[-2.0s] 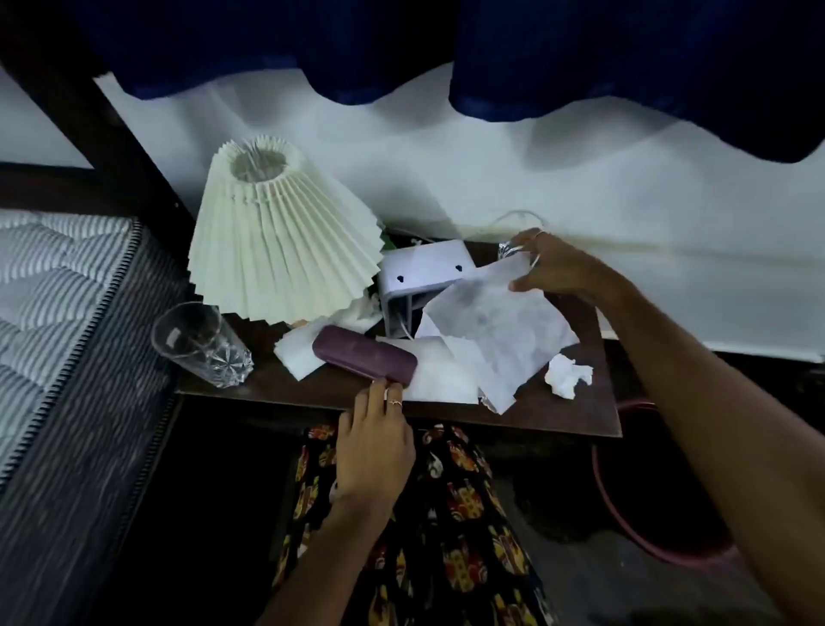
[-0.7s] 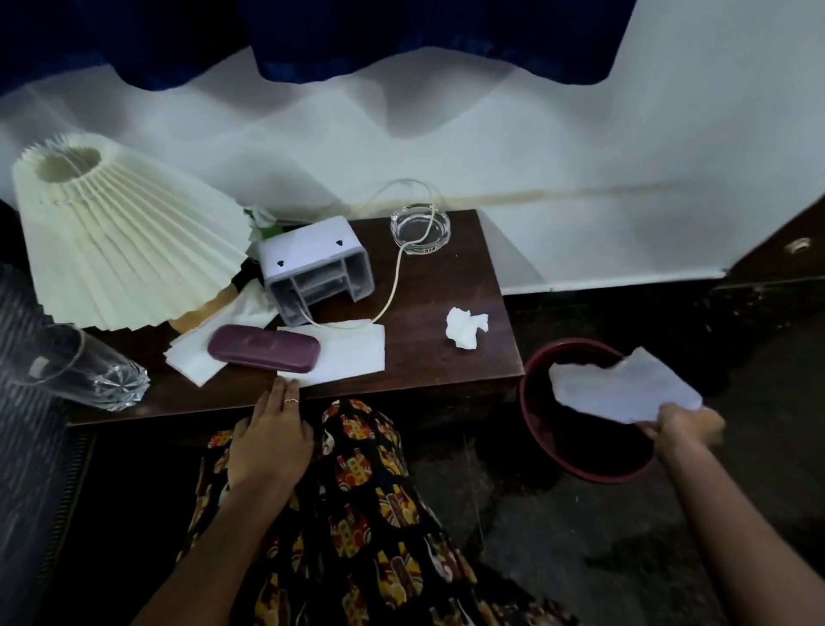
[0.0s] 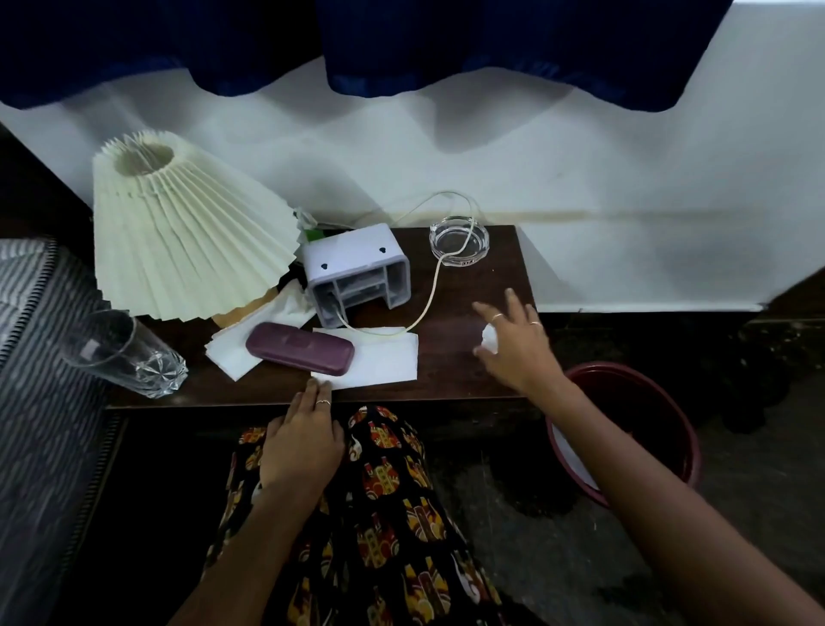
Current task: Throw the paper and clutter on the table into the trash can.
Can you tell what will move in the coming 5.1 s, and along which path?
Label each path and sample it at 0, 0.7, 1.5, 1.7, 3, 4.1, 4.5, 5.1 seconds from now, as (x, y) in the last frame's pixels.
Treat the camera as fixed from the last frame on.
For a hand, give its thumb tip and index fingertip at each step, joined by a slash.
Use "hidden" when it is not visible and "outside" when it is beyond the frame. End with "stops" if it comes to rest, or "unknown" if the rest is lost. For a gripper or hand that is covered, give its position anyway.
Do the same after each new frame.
crumpled white tissue: (490, 338) (594, 340) (566, 434) (566, 434) (566, 434) hidden hidden hidden
crumpled white tissue: (295, 302) (295, 302) (295, 302) (295, 302) (595, 365) hidden hidden hidden
white tissue piece: (304, 218) (304, 218) (304, 218) (304, 218) (304, 218) (304, 218) (293, 211) (324, 139)
left hand: (339, 413)/(325, 372) (339, 409)/(325, 372) (285, 422)/(260, 380) (278, 422)/(258, 380) (310, 427)/(288, 387) (313, 387)/(269, 370) (319, 390)/(269, 375) (312, 387)/(269, 372)
right hand: (479, 349)/(479, 304) (601, 341)/(597, 332) (295, 344)/(291, 334) (284, 337)/(276, 322) (613, 378)/(604, 358) (330, 193)/(315, 182) (304, 222)/(281, 212) (334, 126)/(331, 122)

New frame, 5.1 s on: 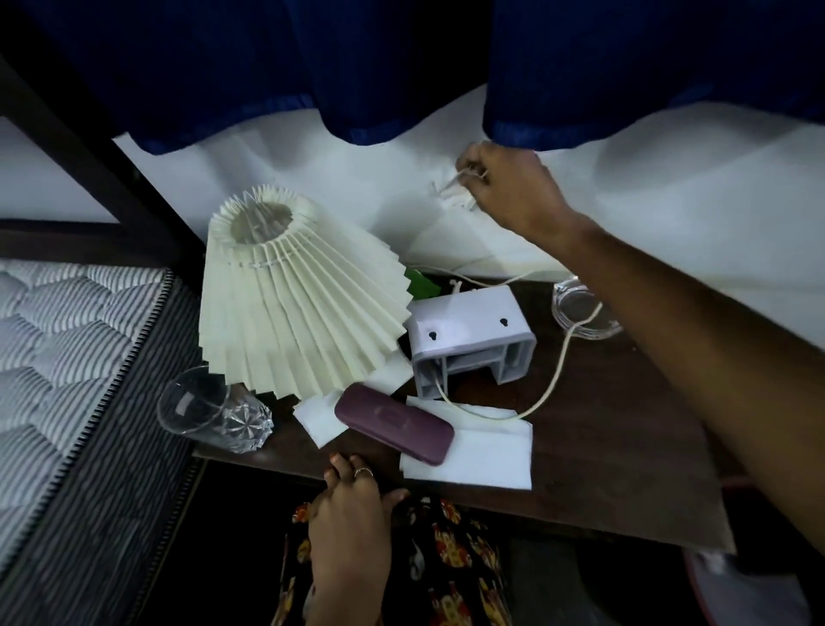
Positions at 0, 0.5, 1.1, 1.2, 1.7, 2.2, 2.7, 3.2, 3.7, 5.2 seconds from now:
white tissue piece: (452, 188) outside hidden hidden hidden hidden hidden hidden hidden hidden
small white paper scrap: hidden hidden hidden hidden hidden hidden (479, 229) (799, 494) hidden hidden
twisted white tissue: hidden hidden hidden hidden hidden hidden (448, 290) (448, 290) (448, 290) (461, 247)
left hand: (403, 477)/(355, 446) (403, 503)/(369, 474) (411, 496)/(369, 456) (412, 497)/(369, 452) (404, 515)/(372, 477) (397, 576)/(373, 524) (396, 495)/(380, 467) (414, 498)/(376, 482) (414, 494)/(377, 486) (412, 483)/(381, 483)
right hand: (465, 171)/(460, 165) outside (753, 385)/(755, 384) (665, 309)/(665, 301) (448, 279)/(446, 268) (455, 284)/(458, 282) (487, 223)/(490, 212) (814, 486)/(809, 484) (760, 397)/(745, 392) (458, 242)/(451, 233)

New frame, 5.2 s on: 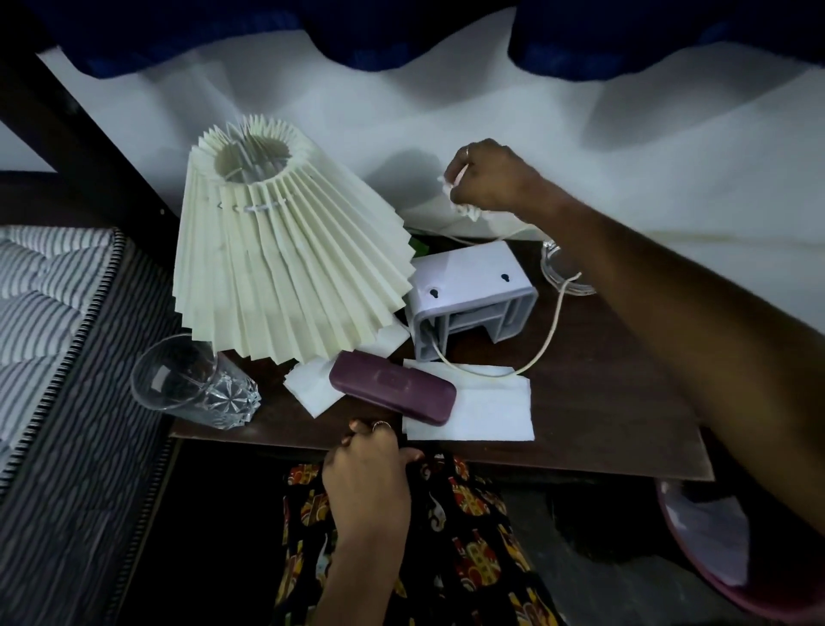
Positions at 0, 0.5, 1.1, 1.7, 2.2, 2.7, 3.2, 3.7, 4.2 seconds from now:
twisted white tissue: (459, 200) (785, 412) hidden hidden hidden hidden hidden hidden hidden
green paper with white tissue: (418, 245) (418, 245) (418, 245) (418, 245) (437, 218) (458, 189) (782, 355) (781, 522) (718, 531)
left hand: (420, 444)/(387, 446) (424, 458)/(384, 446) (411, 470)/(387, 447) (409, 445)/(391, 427) (402, 437)/(387, 419) (398, 444)/(387, 428) (405, 479)/(396, 450) (420, 490)/(411, 465) (421, 478)/(412, 454)
right hand: (457, 194)/(448, 185) (797, 401)/(771, 395) (720, 334)/(711, 330) (407, 242)/(392, 210) (396, 246)/(389, 228) (471, 158)/(456, 144) (797, 369)/(794, 381) (780, 557)/(803, 567) (777, 509)/(765, 515)

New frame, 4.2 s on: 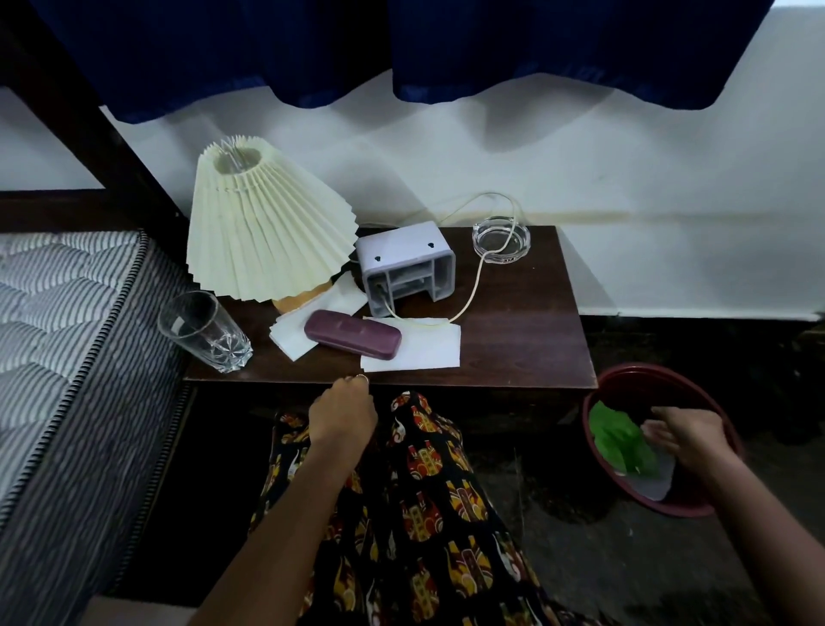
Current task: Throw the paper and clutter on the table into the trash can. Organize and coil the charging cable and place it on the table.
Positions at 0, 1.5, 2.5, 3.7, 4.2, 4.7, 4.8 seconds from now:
white charging cable: (485, 256) (476, 189) (473, 201) (457, 185) (520, 59) outside outside
left hand: (368, 388)/(364, 377) (365, 375)/(362, 374) (362, 368)/(359, 369) (351, 296)/(373, 294) (360, 300)/(377, 294) (323, 276)/(351, 306) (285, 278)/(336, 310)
right hand: (655, 413)/(652, 423) (482, 185)/(472, 185) (482, 195)/(469, 200) (483, 129)/(472, 160) outside unknown

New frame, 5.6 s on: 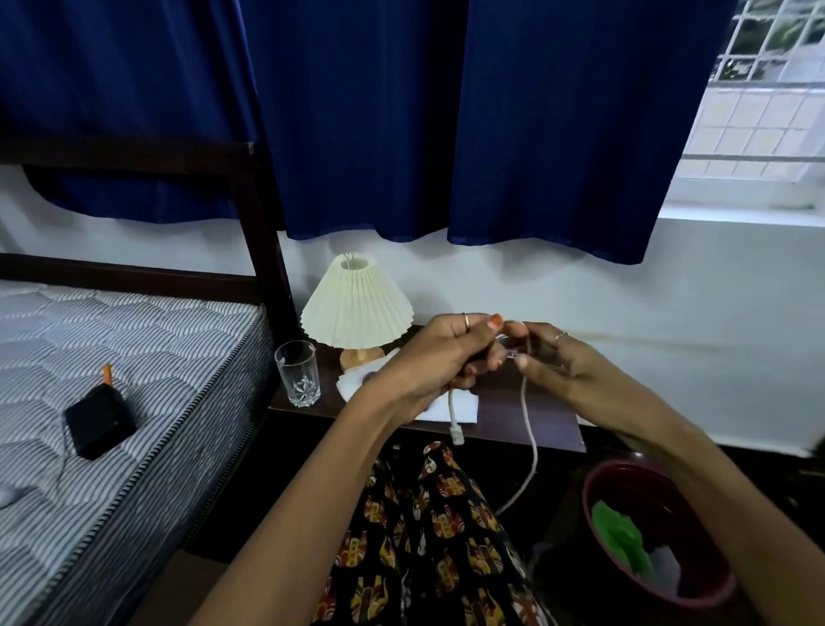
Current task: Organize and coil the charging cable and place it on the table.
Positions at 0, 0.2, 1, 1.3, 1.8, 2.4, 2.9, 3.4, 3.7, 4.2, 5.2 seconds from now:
white charging cable: (526, 361) (525, 334) (445, 348) (431, 350) (446, 325) (458, 350) (433, 326) (430, 333) (462, 335) (471, 347) (453, 319)
left hand: (498, 319)/(521, 335) (484, 319)/(500, 344) (454, 300)/(461, 277) (442, 312)/(443, 285) (447, 337)/(472, 323) (437, 322)/(468, 333) (429, 303)/(447, 287) (440, 315)/(442, 290) (460, 333)/(485, 324) (454, 327)/(486, 334) (466, 319)/(468, 293)
right hand: (509, 363)/(493, 341) (520, 322)/(508, 339) (443, 409)/(431, 413) (461, 435)/(438, 411) (460, 298)/(450, 299) (456, 310)/(450, 319) (453, 404)/(442, 419) (460, 399)/(452, 398) (468, 326)/(460, 341) (471, 306)/(469, 320) (482, 374)/(467, 365)

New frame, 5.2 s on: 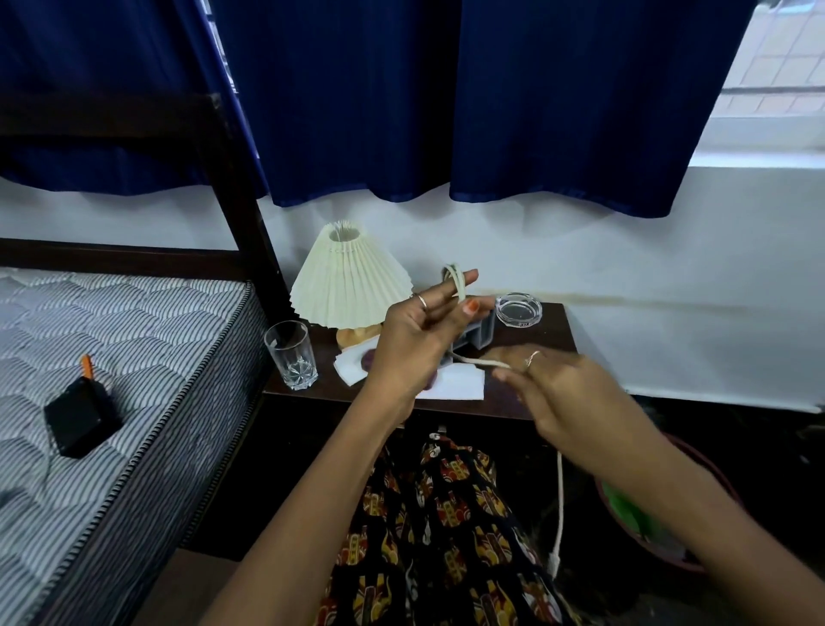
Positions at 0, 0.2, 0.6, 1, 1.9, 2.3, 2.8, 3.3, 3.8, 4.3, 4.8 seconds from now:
white charging cable: (458, 303) (481, 320) (491, 314) (500, 305) (464, 321) (471, 326) (471, 325) (464, 337) (465, 342) (477, 360) (523, 378)
left hand: (473, 303)/(474, 270) (477, 310)/(496, 292) (477, 294)/(501, 335) (475, 280)/(518, 277) (460, 313)/(485, 325) (446, 289)/(484, 309) (435, 292)/(462, 309) (436, 304)/(459, 331) (440, 307)/(456, 335) (450, 329)/(475, 345) (512, 376)/(518, 370)
right hand: (495, 371)/(475, 356) (498, 329)/(492, 323) (488, 296)/(486, 289) (520, 264)/(488, 282) (474, 328)/(481, 325) (477, 262)/(453, 266) (481, 304)/(466, 306) (470, 336)/(465, 324) (481, 341)/(467, 330) (489, 374)/(480, 339) (539, 381)/(538, 371)

